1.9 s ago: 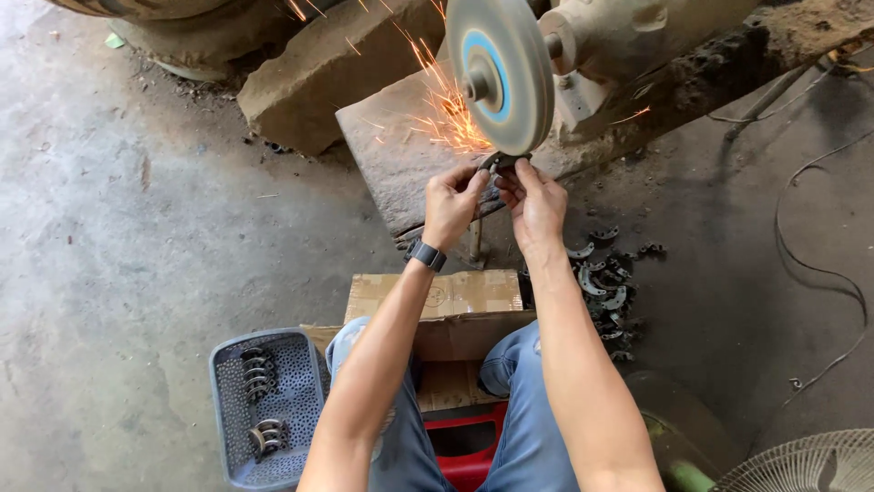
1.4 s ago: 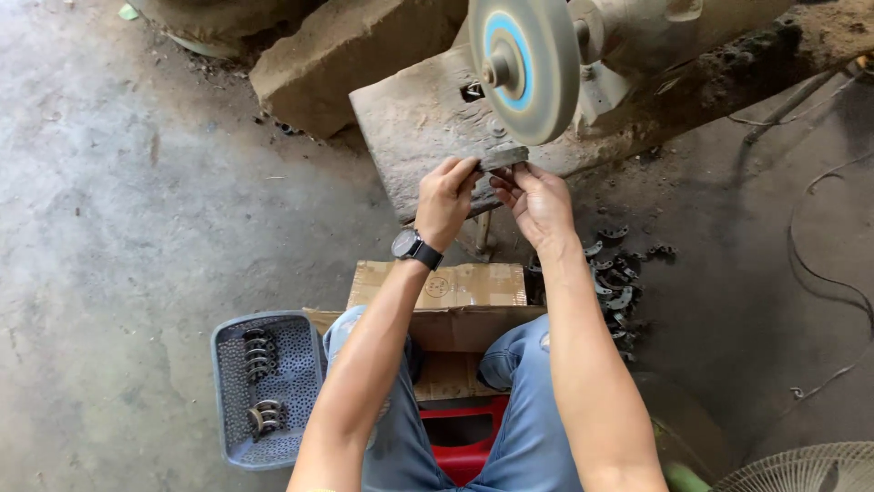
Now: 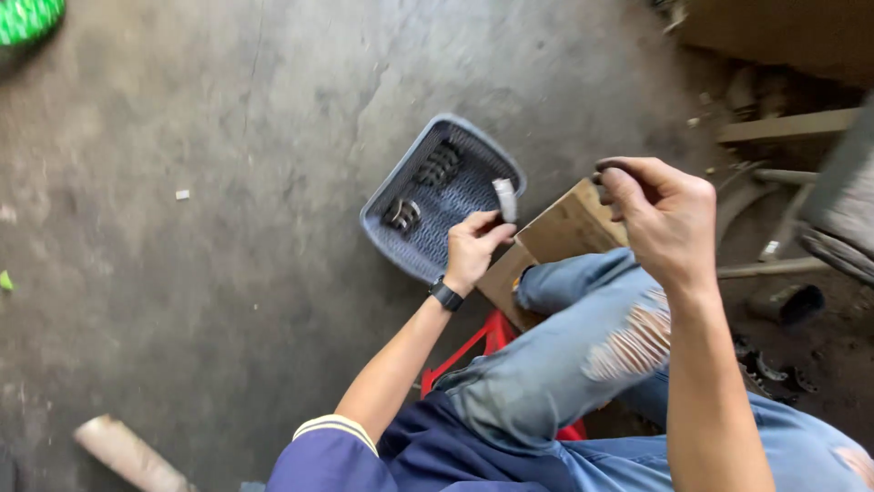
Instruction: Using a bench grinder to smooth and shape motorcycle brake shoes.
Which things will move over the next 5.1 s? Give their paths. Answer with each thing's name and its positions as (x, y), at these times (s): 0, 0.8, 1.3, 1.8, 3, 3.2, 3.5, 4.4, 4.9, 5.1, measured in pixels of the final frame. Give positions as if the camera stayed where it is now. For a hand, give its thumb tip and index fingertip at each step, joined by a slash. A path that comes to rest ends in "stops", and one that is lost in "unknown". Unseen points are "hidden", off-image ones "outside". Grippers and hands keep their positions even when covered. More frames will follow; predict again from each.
curved metal brake shoe: (507, 200) (420, 202) hidden hidden hidden hidden hidden hidden (489, 283) (489, 283)
curved metal brake shoe: hidden hidden hidden hidden (812, 451) (812, 451) (782, 428) outside outside outside
left hand: (512, 229)/(511, 216) (434, 223)/(430, 218) (546, 203)/(550, 182) outside outside outside outside outside outside outside
right hand: (613, 171)/(605, 164) (504, 200)/(508, 185) (585, 224)/(589, 209) outside (728, 415)/(742, 428) (749, 420)/(771, 442) (685, 377)/(688, 387) outside outside outside

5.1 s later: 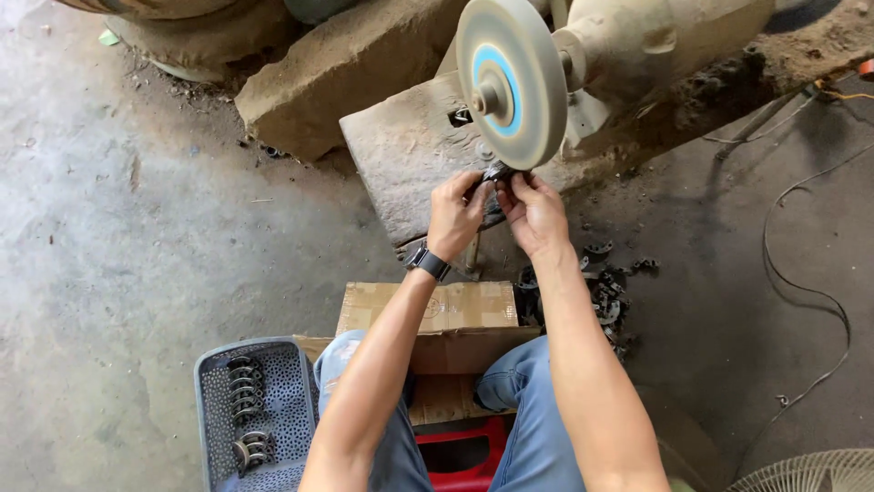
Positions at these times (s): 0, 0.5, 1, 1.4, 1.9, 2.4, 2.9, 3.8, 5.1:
left hand: (487, 187)/(483, 179) (480, 179)/(478, 169) (487, 179)/(485, 168) (490, 180)/(488, 169) (493, 178)/(490, 166) (476, 184)/(474, 174) (484, 188)/(480, 179) (487, 196)/(480, 195) (469, 195)/(467, 184)
right hand: (517, 177)/(512, 168) (509, 173)/(504, 165) (516, 173)/(510, 167) (519, 174)/(512, 168) (520, 173)/(514, 166) (504, 169)/(499, 162) (509, 170)/(505, 162) (509, 175)/(506, 167) (496, 173)/(489, 168)

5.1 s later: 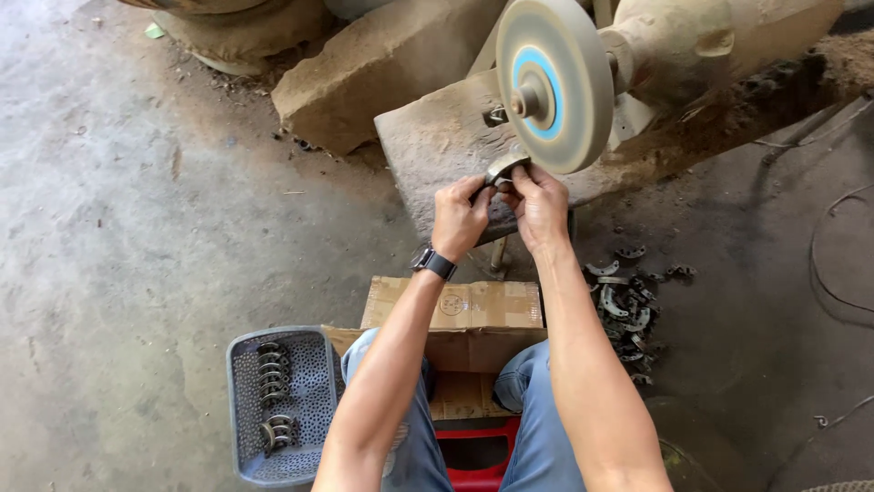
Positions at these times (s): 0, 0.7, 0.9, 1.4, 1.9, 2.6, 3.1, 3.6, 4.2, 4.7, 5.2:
curved metal brake shoe: (507, 165) (502, 168) (499, 167) (496, 167) (496, 169) (501, 170) (505, 166) (497, 159) (537, 172) (538, 176) (525, 170)
left hand: (489, 190)/(488, 179) (489, 193)/(486, 192) (486, 193)/(485, 190) (483, 191)/(481, 185) (485, 187)/(483, 178) (489, 189)/(486, 179) (493, 183)/(491, 173) (476, 178)/(475, 165) (530, 177)/(526, 172) (527, 174)/(528, 163) (516, 185)/(510, 178)
right hand: (518, 167)/(510, 162) (514, 169)/(507, 164) (510, 169)/(503, 167) (511, 167)/(503, 163) (517, 167)/(510, 161) (519, 170)/(512, 163) (526, 167)/(517, 161) (514, 165)/(504, 158) (567, 165)/(559, 157) (562, 162)/(557, 153) (550, 166)/(543, 157)

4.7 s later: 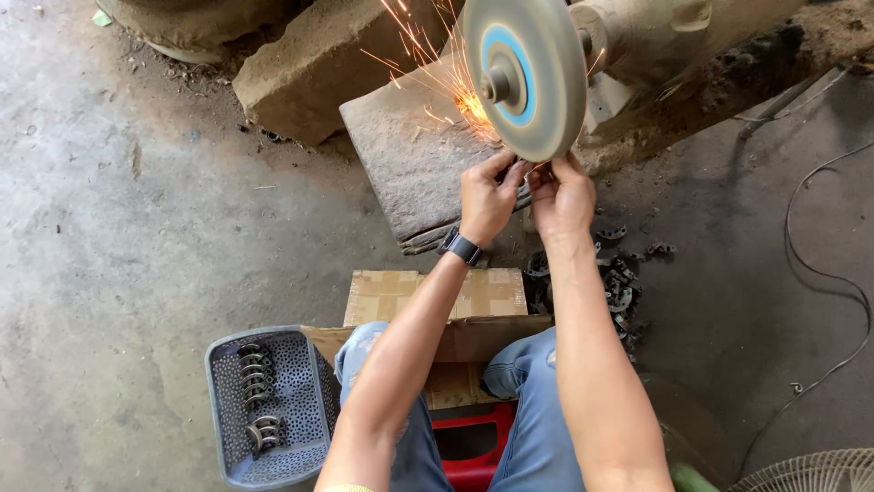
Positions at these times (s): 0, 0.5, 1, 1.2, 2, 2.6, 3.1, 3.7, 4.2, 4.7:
curved metal brake shoe: (533, 164) (520, 157) (528, 157) (529, 159) (524, 160) (526, 158) (520, 160) (514, 152) (497, 151) (503, 150)
left hand: (522, 162)/(523, 151) (510, 174)/(503, 167) (522, 175)/(521, 167) (525, 171)/(523, 164) (514, 175)/(512, 163) (523, 174)/(522, 169) (501, 179)/(499, 166) (497, 167)/(494, 157) (474, 166)/(473, 153) (485, 169)/(484, 156)
right hand: (558, 148)/(553, 139) (545, 153)/(538, 144) (558, 148)/(548, 142) (561, 150)/(553, 142) (553, 157)/(546, 146) (556, 150)/(549, 146) (538, 164)/(530, 153) (531, 158)/(522, 150) (511, 160)/(500, 154) (522, 160)/(513, 154)

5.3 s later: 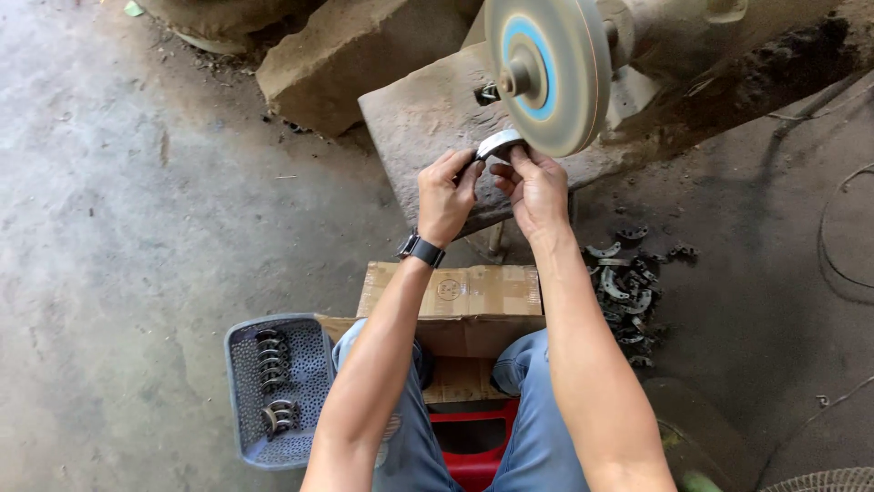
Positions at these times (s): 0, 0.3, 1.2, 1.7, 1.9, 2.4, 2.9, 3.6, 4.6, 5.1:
curved metal brake shoe: (498, 142) (486, 154) (487, 144) (488, 146) (485, 145) (494, 141) (476, 146) (478, 143) (487, 147) (488, 140)
left hand: (480, 165)/(477, 153) (474, 176)/(470, 169) (467, 169)/(465, 158) (470, 171)/(469, 160) (469, 171)/(468, 160) (475, 164)/(472, 153) (453, 166)/(453, 154) (462, 168)/(458, 157) (470, 173)/(470, 163) (468, 169)/(467, 158)
right hand: (517, 148)/(510, 140) (512, 155)/(506, 145) (505, 149)/(498, 142) (505, 147)/(497, 139) (504, 148)/(496, 141) (513, 145)/(504, 140) (495, 152)/(484, 145) (496, 149)/(487, 141) (506, 152)/(497, 145) (505, 149)/(494, 142)

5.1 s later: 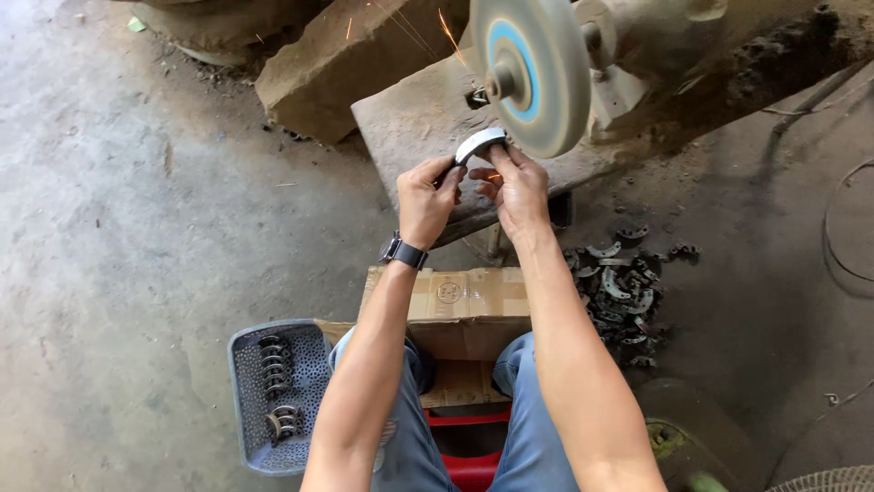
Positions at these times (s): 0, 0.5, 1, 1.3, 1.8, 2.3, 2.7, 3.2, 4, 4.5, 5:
curved metal brake shoe: (479, 141) (473, 144) (475, 142) (472, 141) (523, 165) (527, 164) (502, 152) (524, 161) (506, 151) (481, 151) (486, 149)
left hand: (460, 170)/(459, 160) (455, 170)/(455, 158) (460, 164)/(456, 151) (451, 164)/(446, 151) (508, 177)/(504, 169) (516, 174)/(516, 165) (488, 183)/(486, 172) (516, 178)/(514, 170) (485, 178)/(483, 166) (467, 172)/(463, 162) (474, 165)/(472, 155)
right hand: (497, 149)/(486, 142) (492, 151)/(483, 143) (498, 152)/(489, 144) (491, 150)/(479, 144) (546, 151)/(540, 142) (551, 143)/(545, 139) (523, 154)/(514, 151) (551, 144)/(544, 138) (524, 158)/(515, 154) (502, 154)/(493, 150) (512, 153)/(504, 147)

